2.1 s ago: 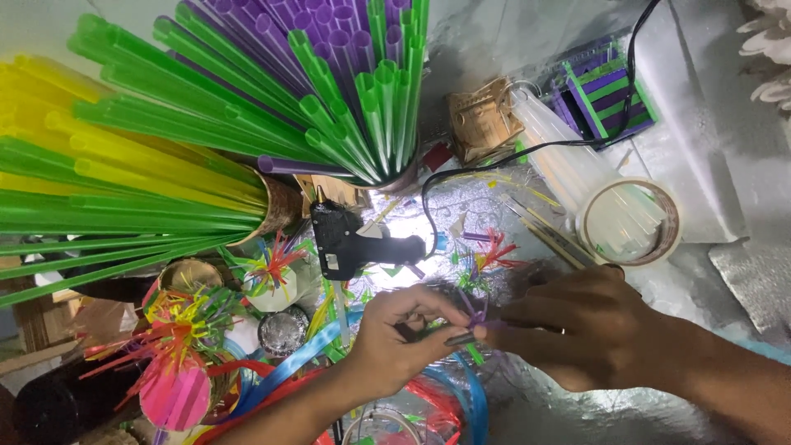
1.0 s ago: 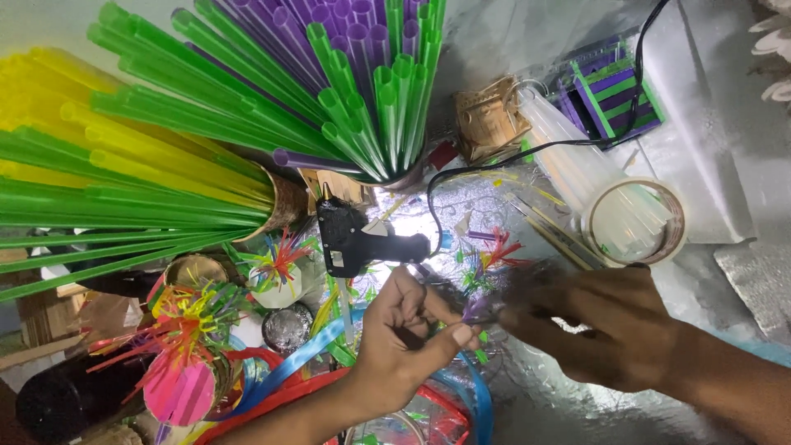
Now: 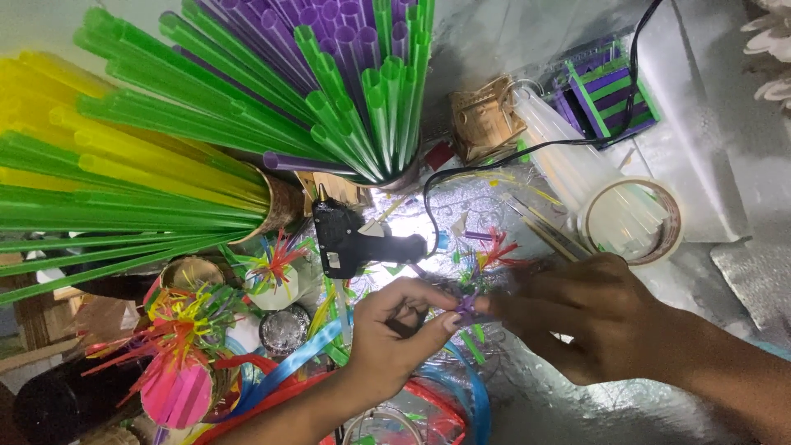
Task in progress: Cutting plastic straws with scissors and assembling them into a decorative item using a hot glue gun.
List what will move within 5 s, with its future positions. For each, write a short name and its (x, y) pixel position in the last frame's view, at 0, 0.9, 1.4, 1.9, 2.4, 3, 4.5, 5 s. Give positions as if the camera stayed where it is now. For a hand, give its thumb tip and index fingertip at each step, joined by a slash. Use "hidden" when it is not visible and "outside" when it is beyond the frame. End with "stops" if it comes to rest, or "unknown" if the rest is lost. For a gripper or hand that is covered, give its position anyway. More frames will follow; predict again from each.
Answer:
black-handled scissors: (525, 315) (521, 319) (532, 307) (544, 298) (527, 306) (520, 319) (525, 319) (532, 318)
purple straw flower piece: (466, 308) (461, 322) (465, 311) (448, 292) (465, 305) (457, 318) (470, 310) (475, 316)
left hand: (454, 316)/(449, 304) (453, 318)/(419, 316) (452, 321)/(404, 321) (435, 301)/(420, 292) (453, 315)/(448, 306) (455, 326)/(413, 322) (459, 315)/(449, 308) (467, 324)/(463, 317)
right hand: (513, 320)/(484, 303) (528, 319)/(480, 322) (531, 297)/(489, 313) (547, 294)/(542, 280) (521, 311)/(482, 302) (511, 325)/(473, 324) (501, 337)/(488, 302) (490, 325)/(487, 311)

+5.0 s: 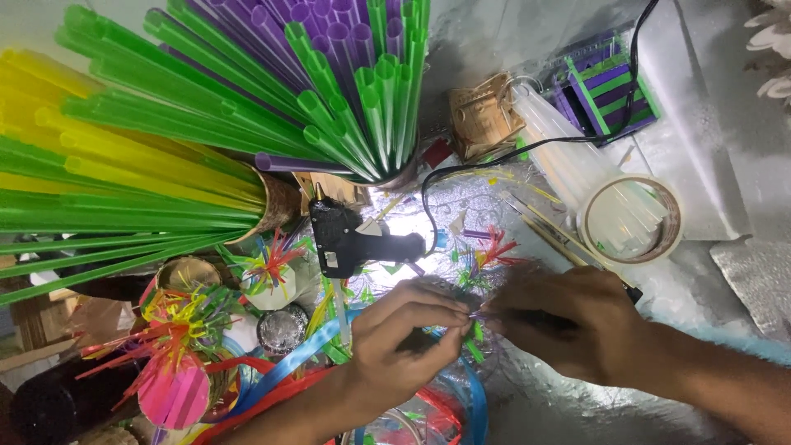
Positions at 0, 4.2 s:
right hand: (489, 324)/(486, 311) (509, 327)/(503, 318)

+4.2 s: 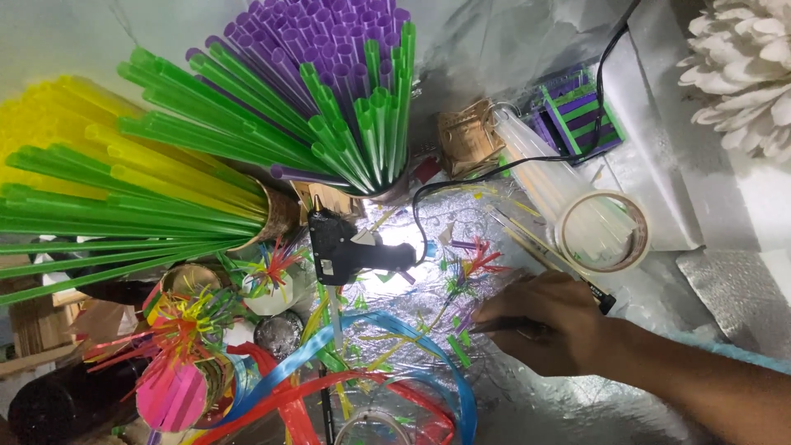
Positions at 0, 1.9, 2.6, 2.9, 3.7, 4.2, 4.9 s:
black-handled scissors: (517, 325) (518, 323) (522, 318) (521, 317) (510, 304) (500, 323) (495, 324)
purple straw flower piece: hidden hidden hidden hidden (440, 308) (447, 322) (451, 338)
right hand: (486, 327)/(480, 318) (487, 322)/(480, 315) (484, 316)/(485, 311) (476, 323)/(478, 318) (473, 318)/(467, 295) (451, 344)/(462, 319) (467, 340)/(473, 338)

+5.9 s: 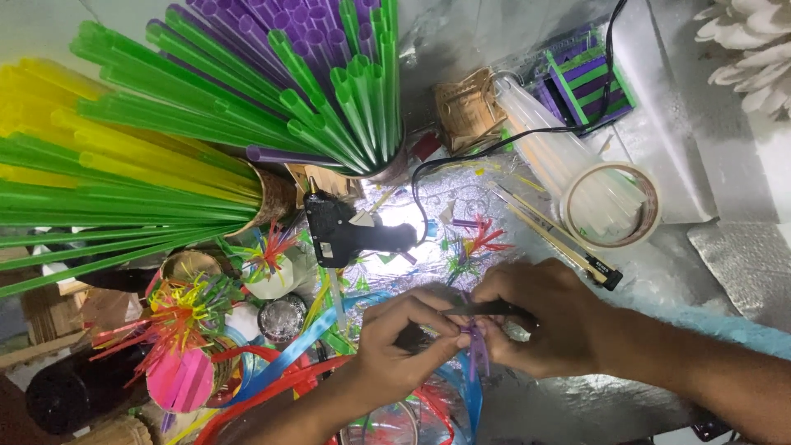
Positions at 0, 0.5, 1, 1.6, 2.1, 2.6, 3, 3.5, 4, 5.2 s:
black-handled scissors: (501, 309) (484, 327) (503, 294) (491, 320) (495, 304) (525, 262) (547, 251) (494, 260) (512, 243) (490, 281)
purple straw flower piece: (475, 334) (475, 335) (475, 320) (459, 323) (474, 324) (456, 318) (428, 299) (426, 296) (425, 297) (390, 256)
left hand: (468, 336)/(455, 328) (461, 323)/(463, 316) (468, 337)/(458, 332) (436, 317)/(457, 290) (464, 328)/(464, 322) (446, 314)/(449, 311) (421, 297)/(427, 291) (420, 306)/(411, 303) (430, 309)/(411, 301) (375, 264)/(378, 249)
right hand: (481, 327)/(483, 311) (485, 319)/(482, 315) (495, 295)/(490, 294) (487, 322)/(485, 318) (486, 313)/(483, 303) (501, 259)/(503, 257) (525, 255)/(520, 245) (485, 279)/(486, 252) (512, 270)/(506, 249) (538, 292)/(491, 284)

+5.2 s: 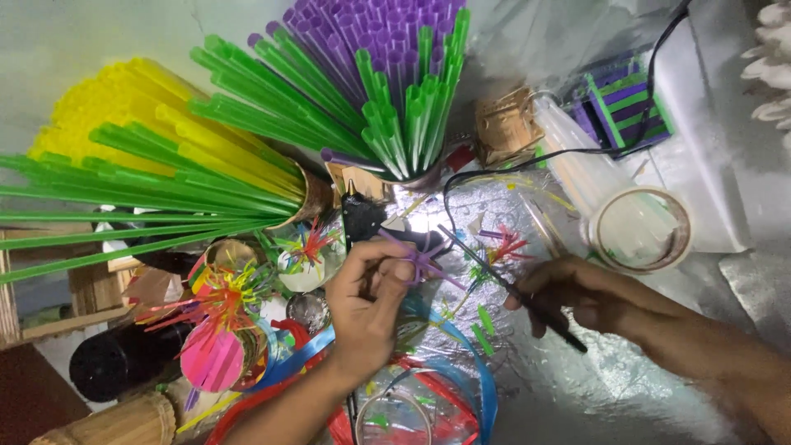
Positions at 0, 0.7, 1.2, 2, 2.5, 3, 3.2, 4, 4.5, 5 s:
black-handled scissors: (517, 293) (532, 336) (529, 339) (527, 338) (524, 336) (521, 331) (520, 328) (507, 347) (512, 337) (509, 336)
purple straw flower piece: (421, 260) (395, 246) (420, 265) (425, 265) (426, 263) (424, 260) (421, 257) (410, 272) (414, 264) (415, 267)
left hand: (408, 266)/(410, 253) (387, 253)/(391, 245) (412, 270)/(414, 267) (414, 267)/(419, 263) (416, 266)/(421, 264) (416, 262)/(419, 261) (413, 259)/(415, 259) (400, 275)/(407, 269) (406, 267)/(413, 262) (408, 268)/(414, 264)
right hand: (564, 307)/(516, 296) (591, 414)/(526, 330) (584, 414)/(525, 326) (582, 409)/(521, 326) (577, 406)/(518, 324) (573, 400)/(514, 331) (549, 389)/(502, 321) (546, 422)/(494, 351) (553, 410)/(493, 334) (547, 411)/(490, 325)

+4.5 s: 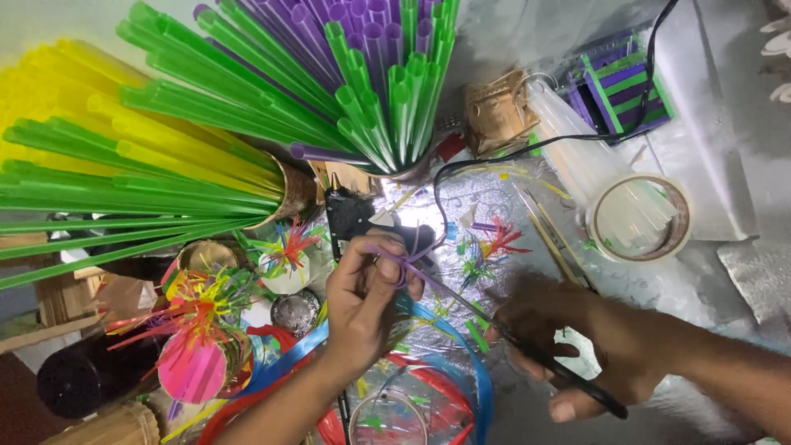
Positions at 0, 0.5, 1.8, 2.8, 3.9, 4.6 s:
right hand: (554, 416)/(489, 334) (547, 415)/(486, 324) (537, 415)/(484, 336) (533, 413)/(484, 345) stops

